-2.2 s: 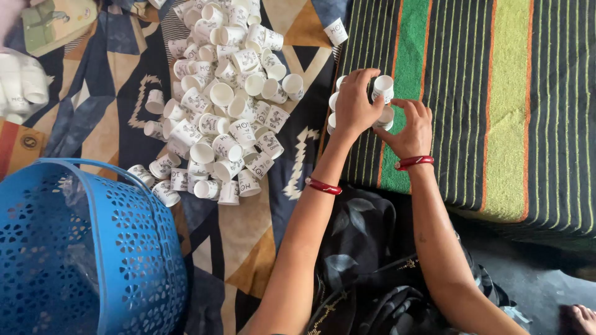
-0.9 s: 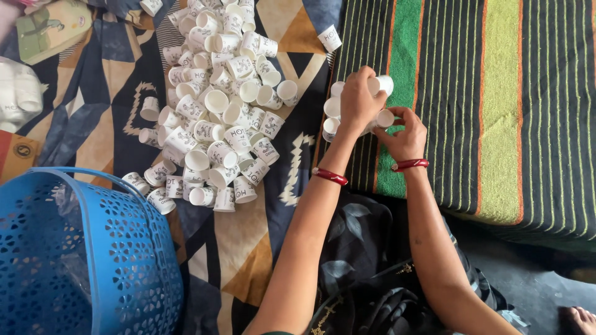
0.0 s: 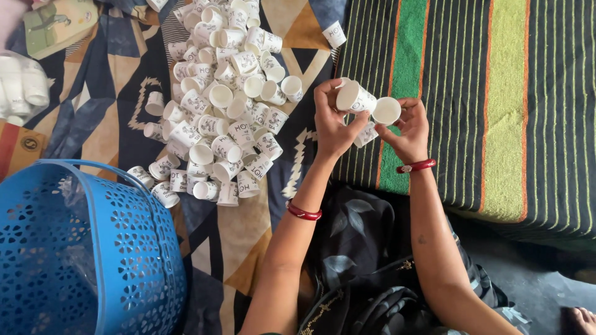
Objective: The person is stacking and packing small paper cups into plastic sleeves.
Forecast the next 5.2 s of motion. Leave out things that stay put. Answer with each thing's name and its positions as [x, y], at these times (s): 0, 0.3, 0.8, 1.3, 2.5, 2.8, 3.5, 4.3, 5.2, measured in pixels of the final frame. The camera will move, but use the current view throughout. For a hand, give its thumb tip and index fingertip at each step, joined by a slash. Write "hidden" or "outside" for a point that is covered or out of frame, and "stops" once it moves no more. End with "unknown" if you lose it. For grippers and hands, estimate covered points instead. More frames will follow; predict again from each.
stack of white paper cups: [386, 111] [385, 114] [380, 114] [385, 104] [397, 100] [398, 99] [397, 99] [381, 101] [377, 101]
white printed paper cup: [356, 98] [368, 102] [378, 107] hidden hidden hidden hidden hidden hidden
white printed paper cup: [365, 135] [365, 135] [365, 135] [365, 135] [360, 125] [358, 94] [381, 93] [377, 99] hidden
left hand: [366, 111]/[341, 81] [380, 114]/[362, 79] [385, 118]/[370, 90] [390, 112]/[368, 82] [356, 133]/[357, 117] [359, 104]/[354, 73] [383, 103]/[374, 70] [390, 111]/[380, 84] [389, 109]/[365, 69]
right hand: [376, 125]/[396, 102] [375, 123]/[394, 105] [373, 121]/[394, 103] [376, 110]/[399, 92] [381, 106]/[405, 89] [381, 106]/[407, 88] [379, 107]/[401, 90] [373, 109]/[395, 92] [371, 112]/[392, 92]

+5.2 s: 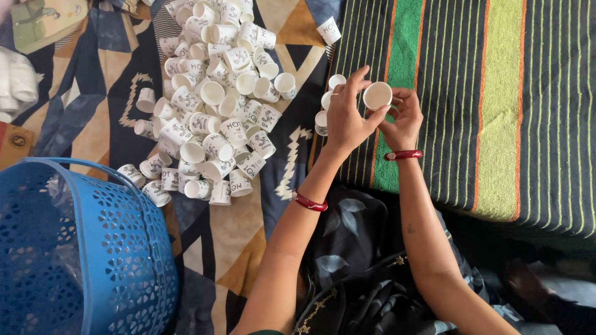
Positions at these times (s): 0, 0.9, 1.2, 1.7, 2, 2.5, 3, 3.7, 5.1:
stack of white paper cups: [378, 97] [385, 106] [388, 107] [397, 104] [442, 71] [442, 71] [442, 71] [414, 82] [411, 78]
white printed paper cup: [322, 123] [327, 116] [329, 119] [334, 108] [344, 95] [362, 84] [416, 55] [408, 71] hidden
left hand: [388, 107]/[364, 67] [337, 120]/[319, 97] [331, 125]/[320, 105] [338, 113]/[327, 99] [345, 103]/[334, 89] [363, 90]/[350, 69] [417, 63]/[405, 41] [411, 81]/[403, 54] [375, 85]/[358, 53]
right hand: [369, 110]/[390, 91] [373, 118]/[394, 102] [373, 117]/[394, 104] [373, 117]/[401, 99] [389, 114]/[408, 92] [410, 108]/[414, 112] [421, 107]/[459, 93] [398, 105]/[418, 83] [394, 112]/[417, 82]

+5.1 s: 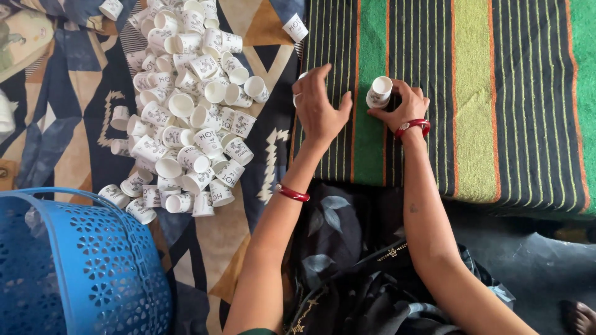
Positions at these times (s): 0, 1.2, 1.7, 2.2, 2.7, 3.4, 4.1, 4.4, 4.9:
stack of white paper cups: [379, 93] [371, 98] [372, 99] [370, 100] [366, 95] [365, 97] [362, 98] stops
white printed paper cup: [298, 100] [326, 82] [361, 76] [373, 80] [373, 88] hidden hidden hidden hidden
white printed paper cup: [304, 79] [304, 79] [304, 79] [304, 79] [304, 79] [304, 79] [300, 86] [306, 84] [351, 70]
left hand: [347, 93]/[326, 64] [334, 81]/[318, 74] [369, 83]/[352, 63] [379, 89]/[372, 59] [378, 99]/[373, 72] [317, 82]/[294, 58] [312, 89]/[290, 74] [314, 86]/[296, 75] [357, 70]/[340, 56]

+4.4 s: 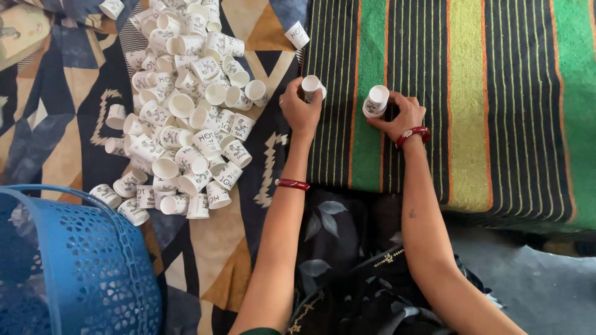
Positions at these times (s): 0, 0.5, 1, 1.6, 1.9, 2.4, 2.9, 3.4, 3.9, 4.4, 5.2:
white printed paper cup: [313, 88] [359, 76] [357, 77] [361, 85] [364, 92] hidden hidden hidden hidden hidden hidden
white printed paper cup: [297, 36] [297, 36] [297, 36] [297, 36] [297, 36] [297, 36] [297, 36] hidden hidden hidden [334, 91]
left hand: [319, 91]/[302, 80] [363, 77]/[347, 63] [358, 76]/[342, 64] [363, 84]/[349, 73] [365, 90]/[352, 80] [363, 92]/[352, 84] [355, 86]/[344, 80] [308, 41]/[317, 19] [305, 37]/[305, 30] [296, 46]/[297, 39] [342, 94]/[324, 90]
right hand: [370, 123]/[385, 96] [368, 120]/[382, 97] [370, 117]/[392, 89] [370, 116]/[394, 86] [369, 119]/[391, 84] [368, 121]/[389, 85] [373, 113]/[390, 88] [373, 117]/[388, 93] stops

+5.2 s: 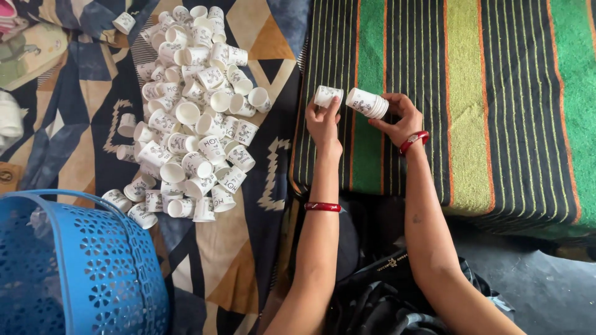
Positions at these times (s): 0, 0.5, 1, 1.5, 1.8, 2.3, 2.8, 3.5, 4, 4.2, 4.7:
stack of white paper cups: [367, 103] [357, 107] [360, 108] [354, 106] [354, 105] [359, 100] [350, 104] [353, 110] stops
white printed paper cup: [328, 97] [328, 99] [337, 101] [341, 102] hidden hidden hidden hidden hidden hidden hidden
white printed paper cup: [260, 100] [260, 100] [260, 100] [260, 100] [260, 100] hidden hidden [324, 89] [349, 90] stops
left hand: [336, 99]/[319, 96] [335, 100]/[315, 94] [345, 104]/[327, 96] [349, 106]/[330, 97] [351, 105]/[331, 96] [262, 99]/[245, 91] [258, 100]/[250, 94] [334, 91]/[309, 84] [357, 98]/[336, 84] [355, 99]/[336, 84] [357, 104]/[338, 86]
right hand: [369, 122]/[383, 98] [359, 124]/[370, 99] [360, 123]/[372, 96] [359, 123]/[370, 96] [360, 122]/[370, 94] [365, 116]/[377, 93] [352, 123]/[373, 102] [342, 129]/[369, 100] [354, 149]/[366, 153] [352, 137]/[366, 131] [351, 129]/[371, 115]

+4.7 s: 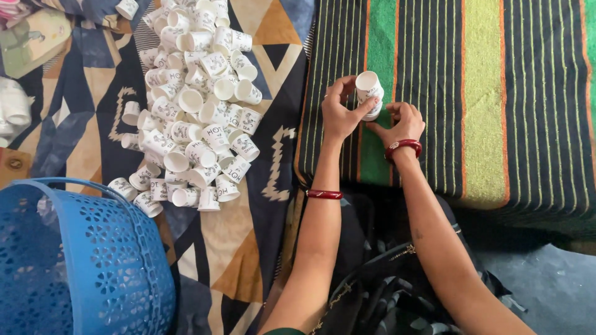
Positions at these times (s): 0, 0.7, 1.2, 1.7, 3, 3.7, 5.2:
stack of white paper cups: [372, 109] [369, 104] [368, 104] [368, 104] [368, 104] [368, 103] [382, 99]
white printed paper cup: [248, 92] [248, 92] [248, 92] hidden [365, 83] [366, 97] hidden
left hand: [376, 99]/[357, 79] [373, 108]/[362, 89] [294, 80]/[283, 73] [255, 91]/[249, 81] [374, 96]/[356, 80] [374, 111]/[363, 89] [260, 58]/[241, 59]
right hand: [369, 124]/[390, 111] [369, 126]/[390, 112] [368, 125]/[389, 111] [367, 127]/[388, 112] [368, 127]/[391, 120] [369, 127]/[388, 122] [381, 128]/[400, 123]

